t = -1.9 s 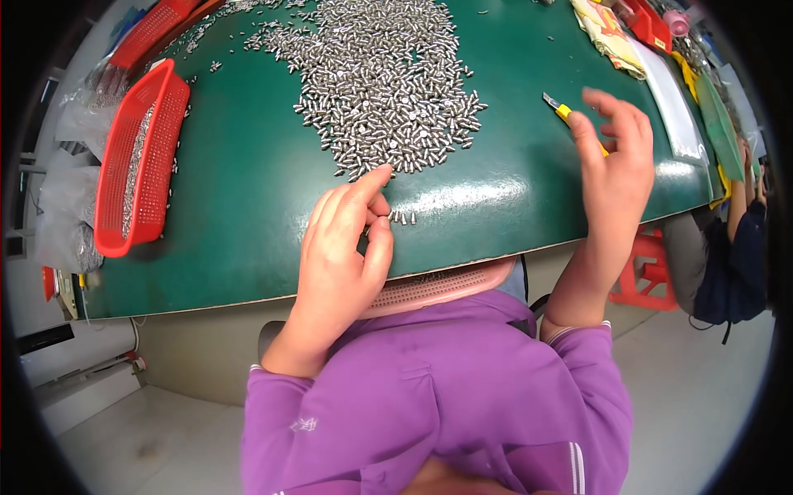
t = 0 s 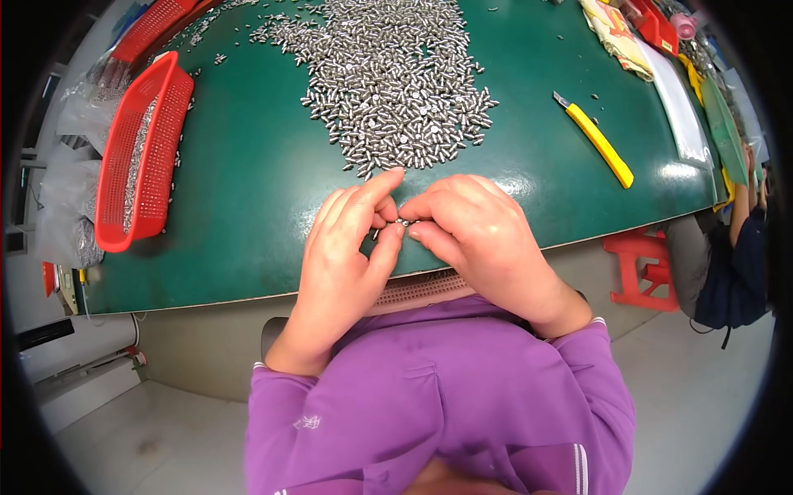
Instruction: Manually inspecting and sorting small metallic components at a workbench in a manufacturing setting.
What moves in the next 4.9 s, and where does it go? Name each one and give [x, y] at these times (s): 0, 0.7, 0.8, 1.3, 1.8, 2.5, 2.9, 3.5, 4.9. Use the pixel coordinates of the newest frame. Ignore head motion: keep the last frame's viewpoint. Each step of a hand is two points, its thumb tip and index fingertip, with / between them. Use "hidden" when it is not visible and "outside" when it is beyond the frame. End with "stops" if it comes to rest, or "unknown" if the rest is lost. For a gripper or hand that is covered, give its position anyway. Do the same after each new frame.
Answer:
bunch of small metal parts: [404, 224] [408, 220] [408, 220] [393, 226] [439, 275] hidden hidden hidden hidden
left hand: [389, 227]/[400, 172] [381, 227]/[395, 165] [377, 225]/[386, 157] [365, 240]/[358, 157] [376, 226]/[388, 212] [390, 214]/[396, 147] [388, 218]/[395, 149] [385, 218]/[406, 155] [385, 212]/[405, 159]
right hand: [418, 233]/[416, 215] [413, 237]/[416, 212] [407, 237]/[413, 208] [400, 239]/[404, 219] [450, 290]/[438, 271] [426, 213]/[425, 193] [424, 210]/[426, 198] stops

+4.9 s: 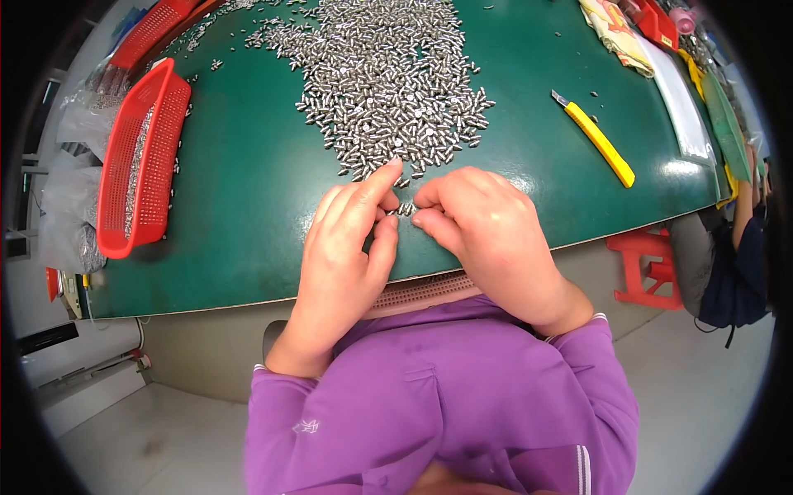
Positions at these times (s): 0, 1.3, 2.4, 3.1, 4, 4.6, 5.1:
yellow utility knife: [597, 137] [597, 137] [597, 137] [595, 130] [423, 249] stops
bunch of small metal parts: [404, 209] [405, 217] [432, 281] hidden hidden hidden hidden
left hand: [382, 216]/[399, 162] [394, 221]/[403, 164] [385, 226]/[388, 153] [379, 226]/[380, 164] [378, 237]/[367, 169] [379, 236]/[372, 177] [378, 233]/[376, 186]
right hand: [420, 216]/[425, 201] [420, 224]/[423, 209] [435, 274]/[431, 258] [598, 145]/[610, 130] [465, 298]/[429, 241] [470, 299]/[433, 244] [481, 290]/[431, 239]

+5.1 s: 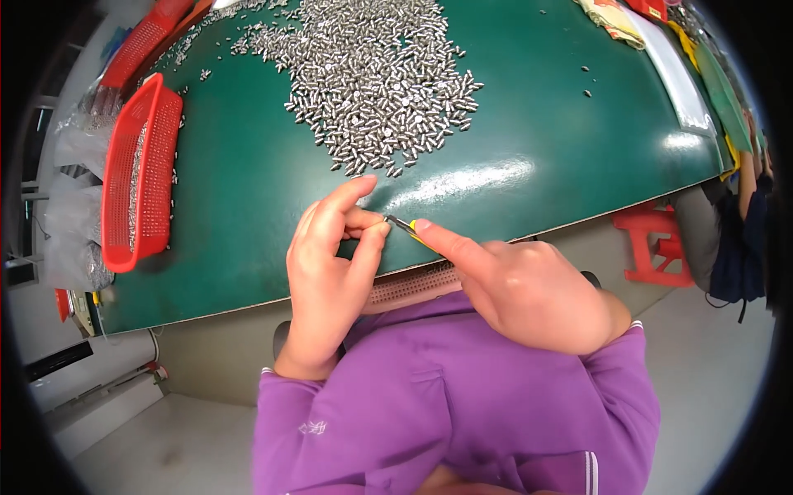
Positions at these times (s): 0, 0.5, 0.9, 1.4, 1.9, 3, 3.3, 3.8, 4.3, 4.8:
yellow utility knife: [425, 238] [570, 115] stops
small metal part: [387, 219] [359, 209] [377, 193] hidden hidden hidden hidden hidden hidden hidden
bunch of small metal parts: hidden hidden hidden [400, 195] [401, 201] [398, 202] [399, 210] stops
left hand: [377, 226]/[370, 178] [357, 212]/[330, 168] [371, 203]/[352, 148] [386, 202]/[383, 139] [382, 207]/[379, 146] [388, 211]/[374, 146] [390, 218]/[378, 151] [390, 220]/[381, 153] [393, 219]/[378, 150] [391, 221]/[385, 155]
right hand: [485, 276]/[430, 228] [573, 135]/[570, 98] [445, 189]/[428, 167] [419, 201]/[426, 190] [420, 212]/[425, 197] [412, 209]/[396, 175] [408, 215]/[389, 182] [418, 214]/[404, 188] [413, 211]/[391, 177] [418, 216]/[403, 175]

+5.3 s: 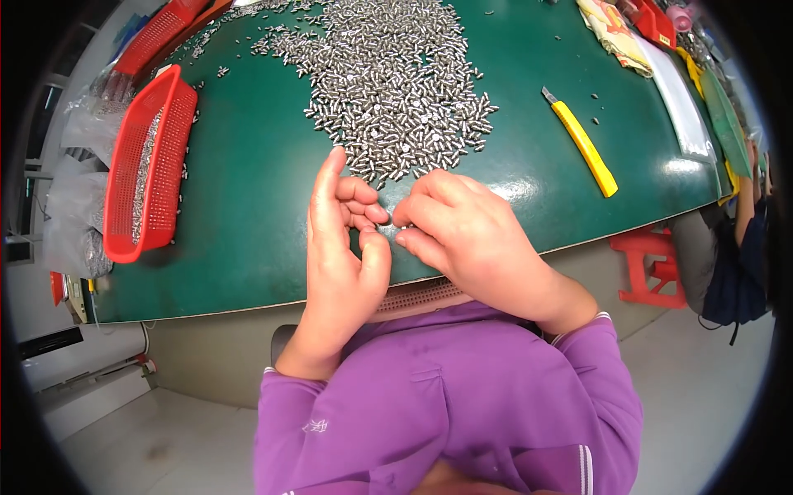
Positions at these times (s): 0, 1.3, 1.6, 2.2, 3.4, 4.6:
left hand: [369, 233]/[340, 147] [397, 220]/[400, 156] [398, 217]/[399, 152] [401, 222]/[401, 157] [389, 227]/[376, 143] [400, 228]/[395, 158]
right hand: [409, 239]/[412, 218] [440, 214]/[434, 199] [438, 212]/[432, 198] [437, 221]/[436, 213] [434, 229]/[430, 206] [429, 225]/[430, 213]

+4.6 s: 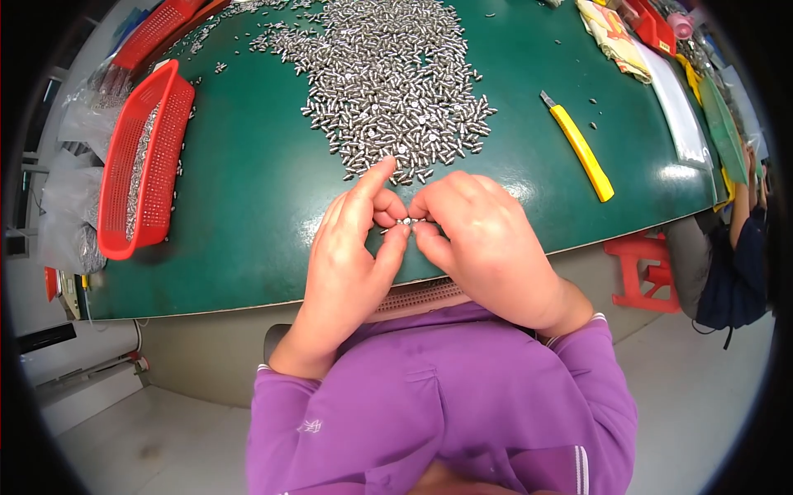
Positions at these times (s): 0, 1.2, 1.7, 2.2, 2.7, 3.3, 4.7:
bunch of small metal parts: hidden [408, 180] [414, 211] [418, 215] stops
left hand: [396, 229]/[392, 158] [392, 207]/[391, 137] [394, 216]/[406, 155] [392, 217]/[403, 157] [393, 221]/[404, 162] [395, 222]/[403, 161] [397, 224]/[394, 158]
right hand: [425, 227]/[427, 214] [434, 206]/[427, 183] [437, 208]/[432, 197] [438, 207]/[433, 201] [427, 216]/[419, 197] [438, 218]/[420, 175] [420, 229]/[410, 173]

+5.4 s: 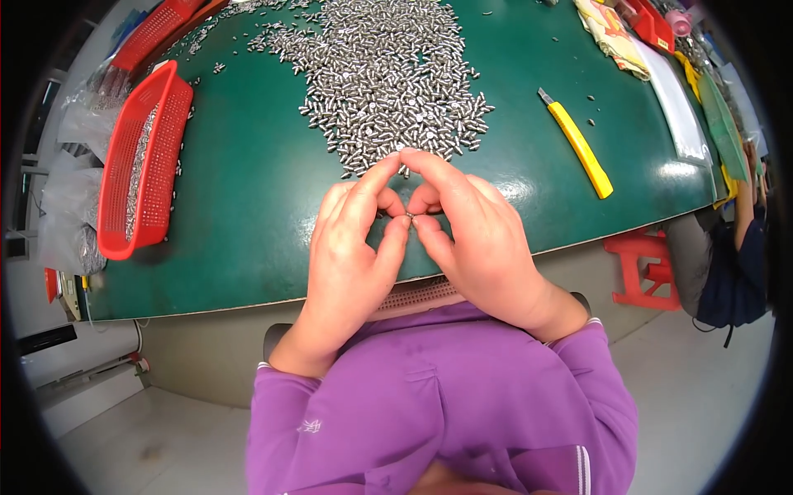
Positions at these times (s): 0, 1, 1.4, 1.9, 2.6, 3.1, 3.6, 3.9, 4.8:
bunch of small metal parts: [410, 217] [398, 215] [397, 215] [394, 209] [395, 212] [396, 212] [402, 216] [405, 224] hidden
left hand: [397, 221]/[397, 157] [381, 223]/[366, 137] [379, 220]/[364, 136] [382, 214]/[361, 137] [382, 214]/[361, 140] [383, 215]/[362, 140] [387, 219]/[378, 145] [392, 228]/[397, 164] [396, 209]/[392, 138]
right hand: [425, 219]/[405, 159] [422, 231]/[418, 212] [412, 223]/[425, 216] [412, 211]/[420, 206] [409, 211]/[422, 209] [414, 214]/[428, 215] [418, 224]/[430, 220] [422, 228]/[432, 222] [429, 197]/[426, 183]

